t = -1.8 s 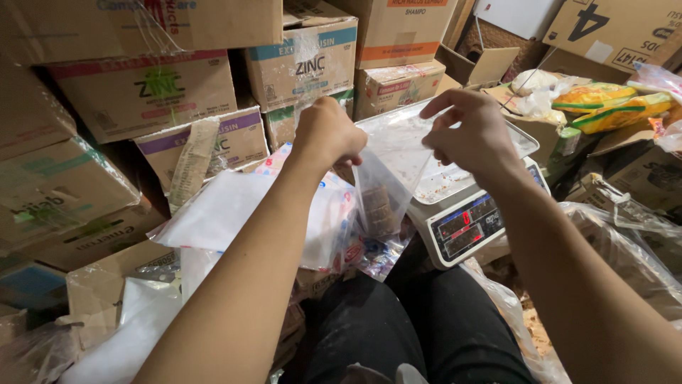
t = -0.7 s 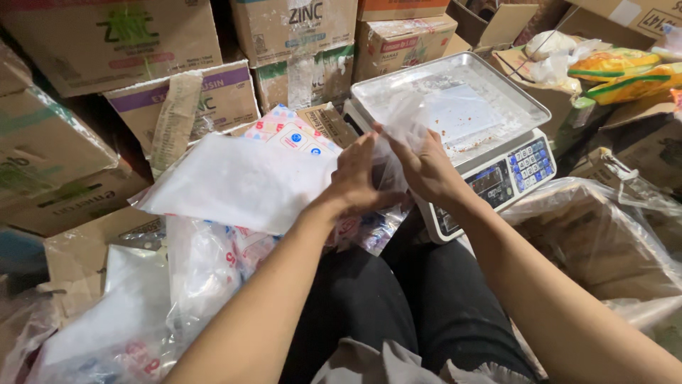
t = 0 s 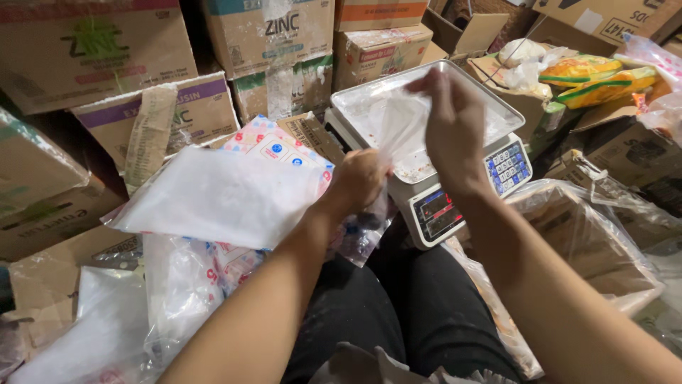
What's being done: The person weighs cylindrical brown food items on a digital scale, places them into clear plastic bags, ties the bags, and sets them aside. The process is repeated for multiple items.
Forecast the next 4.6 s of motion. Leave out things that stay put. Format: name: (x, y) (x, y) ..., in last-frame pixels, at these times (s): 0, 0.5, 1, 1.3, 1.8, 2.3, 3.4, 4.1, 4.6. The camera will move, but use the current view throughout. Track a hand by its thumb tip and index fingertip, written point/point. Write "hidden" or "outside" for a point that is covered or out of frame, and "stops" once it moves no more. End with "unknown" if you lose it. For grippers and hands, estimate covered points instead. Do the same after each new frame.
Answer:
clear plastic bag of brown cylindrical food pieces: (371, 205) (363, 214) (372, 205) (368, 207) (431, 202) (467, 155) (382, 190) (384, 203) (370, 220)
left hand: (379, 166)/(386, 173) (384, 184)/(385, 180) (380, 205)/(386, 188) (389, 185)/(389, 181) (466, 157)/(475, 161) (415, 108)/(423, 120) (381, 155)/(388, 155) (381, 179)/(389, 168) (370, 178)/(363, 169)
right hand: (426, 72)/(407, 82) (407, 179)/(372, 140) (418, 201)/(422, 202) (436, 196)/(425, 199) (475, 152)/(433, 153) (417, 166)/(414, 159) (404, 152)/(388, 162) (390, 178)/(383, 174) (378, 183)/(381, 182)

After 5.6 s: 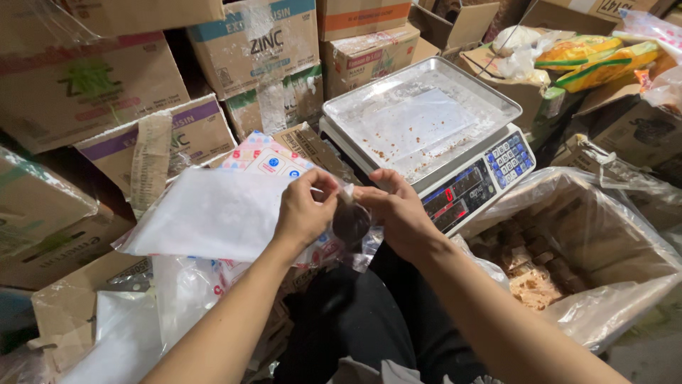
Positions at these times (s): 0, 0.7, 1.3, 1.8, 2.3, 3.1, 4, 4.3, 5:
clear plastic bag of brown cylindrical food pieces: (351, 221) (350, 232) (330, 231) (334, 239) (337, 236) (390, 227) (650, 267) outside outside
left hand: (338, 193)/(331, 185) (335, 213)/(342, 211) (329, 187)/(320, 188) (329, 192)/(333, 186) (343, 212)/(339, 176) (386, 202)/(397, 197) (655, 186)/(658, 199) outside outside
right hand: (361, 195)/(369, 176) (352, 216)/(344, 200) (333, 210)/(338, 196) (343, 198)/(351, 196) (336, 192)/(346, 202) (387, 176)/(404, 202) (658, 277)/outside outside outside

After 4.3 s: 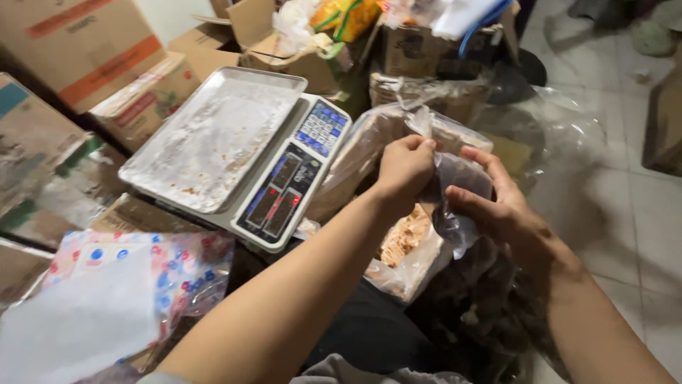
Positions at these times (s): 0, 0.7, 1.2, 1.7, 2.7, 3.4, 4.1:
clear plastic bag of brown cylindrical food pieces: (458, 194) (549, 322) (533, 336) (510, 323) hidden hidden hidden
left hand: (431, 142)/(441, 151) (529, 270)/(523, 270) (520, 302)/(507, 298) (515, 296)/(502, 293) (502, 259)/(495, 249) (374, 241)/(365, 231) (367, 257)/(371, 253)
right hand: (453, 195)/(463, 154) (555, 302)/(544, 306) (532, 325)/(561, 339) (508, 310)/(522, 298) (513, 269)/(514, 259) (410, 199)/(415, 187) (375, 250)/(377, 255)

